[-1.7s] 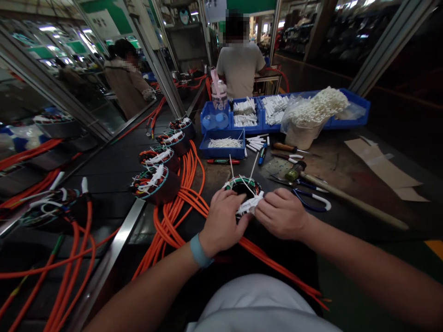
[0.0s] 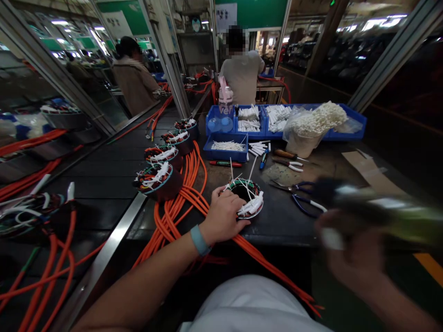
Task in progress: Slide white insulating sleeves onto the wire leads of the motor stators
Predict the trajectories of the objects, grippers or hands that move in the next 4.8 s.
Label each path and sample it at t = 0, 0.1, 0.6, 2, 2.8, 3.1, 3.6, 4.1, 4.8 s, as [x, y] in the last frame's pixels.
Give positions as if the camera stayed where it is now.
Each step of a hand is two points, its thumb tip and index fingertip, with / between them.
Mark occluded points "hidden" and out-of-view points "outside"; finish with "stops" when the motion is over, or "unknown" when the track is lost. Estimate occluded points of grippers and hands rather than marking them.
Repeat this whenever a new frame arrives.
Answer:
wooden-handled mallet: [370, 221] [283, 218] [301, 205] [332, 187] stops
blue-handled scissors: [299, 194] [299, 194] [299, 194] [298, 195] [287, 196] [292, 194] [278, 187] [264, 181] [272, 182]
bunch of white tie offcuts: hidden hidden hidden hidden hidden hidden [227, 154] [230, 164] [219, 183]
left hand: [249, 224]/[246, 209] [248, 223]/[246, 210] [250, 222]/[246, 209] [251, 221]/[248, 202] [260, 192]/[259, 192] [254, 176]/[254, 163] [236, 158]/[235, 150] [231, 163]/[235, 164] [227, 190]/[229, 187]
right hand: [302, 230]/[294, 220] [293, 233]/[283, 219] [289, 223]/[280, 213] [314, 207]/[302, 187] [294, 194]/[288, 197] [293, 196]/[285, 194] [282, 189]/[275, 185] [269, 183]/[262, 178] [284, 183]/[271, 180]

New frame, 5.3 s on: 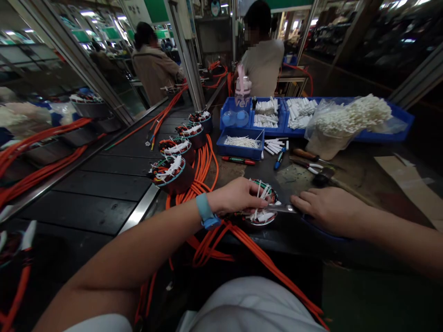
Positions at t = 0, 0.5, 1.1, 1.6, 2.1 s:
motor stator with orange cables: [260, 203] [256, 202] [256, 202] [256, 202] [249, 188]
blue-handled scissors: [294, 210] [286, 207] [277, 206] [306, 202] [318, 201]
bunch of white tie offcuts: [260, 196] [245, 196] [228, 199] [233, 128] hidden
left hand: [270, 205]/[271, 206] [258, 196]/[256, 204] [239, 195]/[239, 204] [236, 130]/[235, 129] [223, 229]/[224, 211]
right hand: [307, 206]/[294, 204] [299, 202]/[291, 203] [285, 199]/[276, 197] [323, 209]/[309, 192] [265, 182]/[260, 165]

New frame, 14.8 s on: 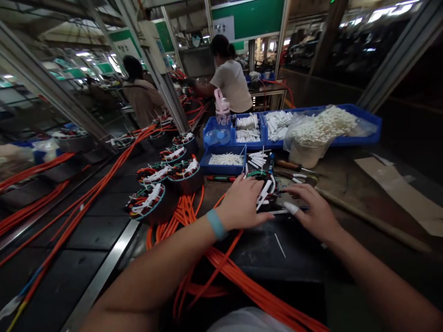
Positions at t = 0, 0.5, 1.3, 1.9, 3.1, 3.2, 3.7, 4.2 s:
motor stator with orange cables: [269, 196] [244, 213] [244, 215] [241, 212] [241, 213] [241, 213] [241, 212] [239, 216]
left hand: [275, 217]/[271, 190] [244, 245]/[248, 229] [247, 240]/[252, 230] [243, 235]/[251, 226] [251, 225]/[255, 222] [251, 224]/[255, 223] [239, 233]/[247, 219] [237, 255]/[232, 226]
right hand: [287, 202]/[282, 191] [266, 220]/[248, 222] [292, 228]/[279, 226] [287, 223]/[281, 219] [268, 221]/[263, 224] [263, 220]/[260, 225] [267, 213]/[256, 216] [265, 215]/[257, 212]

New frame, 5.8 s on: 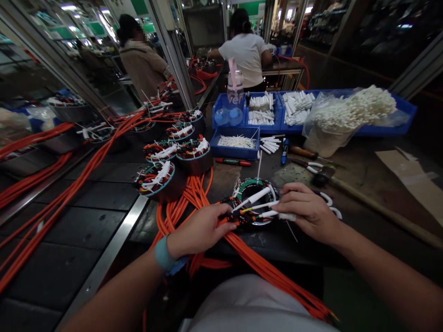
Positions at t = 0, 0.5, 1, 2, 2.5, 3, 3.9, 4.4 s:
motor stator with orange cables: [255, 202] [255, 205] [255, 204] [257, 207] [255, 205] [255, 206] [256, 191] [260, 195]
left hand: [235, 225]/[234, 223] [240, 228]/[237, 226] [242, 232]/[240, 229] [240, 231]/[252, 215] [244, 228]/[249, 211] [251, 232]/[248, 203] [257, 211]/[266, 206] [259, 213]/[270, 204]
right hand: [281, 215]/[272, 211] [285, 216]/[274, 213] [275, 215]/[278, 218] [274, 213]/[274, 211] [276, 216]/[262, 205] [271, 215]/[264, 211] [278, 190]/[274, 184] [382, 98]/[382, 100]

